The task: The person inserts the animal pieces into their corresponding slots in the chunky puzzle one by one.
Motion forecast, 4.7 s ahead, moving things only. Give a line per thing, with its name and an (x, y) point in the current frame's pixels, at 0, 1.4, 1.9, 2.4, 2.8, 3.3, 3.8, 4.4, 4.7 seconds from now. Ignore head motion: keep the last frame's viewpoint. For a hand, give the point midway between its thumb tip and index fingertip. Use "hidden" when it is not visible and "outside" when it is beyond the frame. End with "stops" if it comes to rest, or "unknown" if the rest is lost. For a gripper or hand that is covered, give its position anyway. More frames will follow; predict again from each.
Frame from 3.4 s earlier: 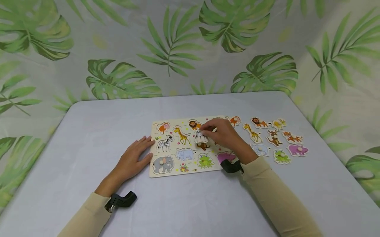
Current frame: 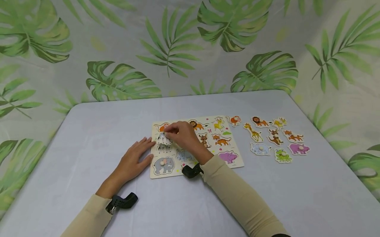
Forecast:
right hand: (168, 133) (167, 139) (167, 140) (166, 141) (167, 141) (167, 141) (167, 140) (170, 135) (172, 132)

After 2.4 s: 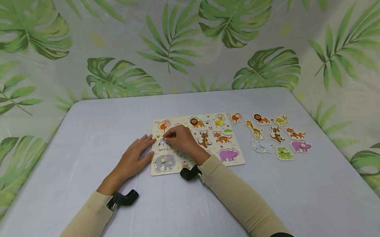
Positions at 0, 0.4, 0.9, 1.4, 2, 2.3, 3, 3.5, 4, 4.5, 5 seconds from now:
right hand: (167, 138) (168, 138) (168, 138) (168, 138) (170, 132) (172, 129) (184, 123) (189, 123) (195, 122) (202, 120) (207, 118)

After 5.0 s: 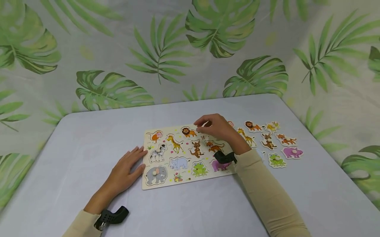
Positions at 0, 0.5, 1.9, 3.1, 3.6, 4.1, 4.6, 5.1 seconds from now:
right hand: (198, 127) (202, 126) (222, 116) (229, 119) (229, 121) (229, 122) stops

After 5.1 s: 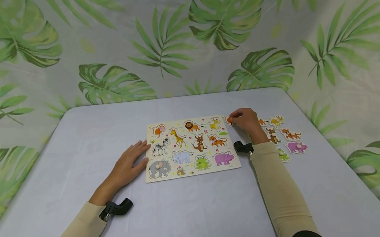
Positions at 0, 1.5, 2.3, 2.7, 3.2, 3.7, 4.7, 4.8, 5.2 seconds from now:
orange monkey puzzle piece: (230, 120) (230, 120) (230, 119) (229, 118) (227, 119) (224, 119) (216, 119) (215, 119) (212, 118)
right hand: (233, 118) (233, 117) (233, 116) (232, 116) (230, 116) (226, 116) (218, 117) (217, 116) (214, 116)

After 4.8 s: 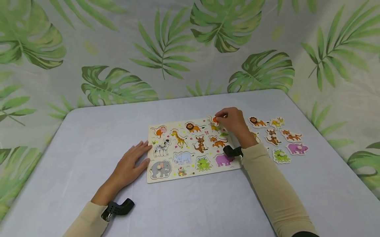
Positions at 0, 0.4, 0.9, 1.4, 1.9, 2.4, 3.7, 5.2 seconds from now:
orange monkey puzzle piece: (216, 120) (213, 120) (209, 122) (206, 122) (199, 122) (192, 120) (175, 118) (159, 116)
right hand: (218, 118) (215, 117) (212, 119) (208, 119) (201, 120) (193, 118) (177, 116) (162, 113)

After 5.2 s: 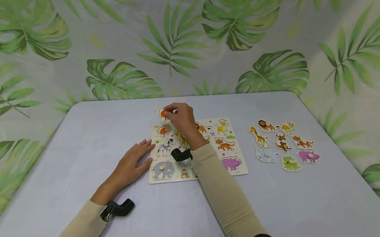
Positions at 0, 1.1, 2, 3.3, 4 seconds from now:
orange monkey puzzle piece: (164, 115) (162, 122) (161, 124) (162, 128) (162, 130)
right hand: (167, 112) (165, 120) (164, 122) (165, 126) (165, 127)

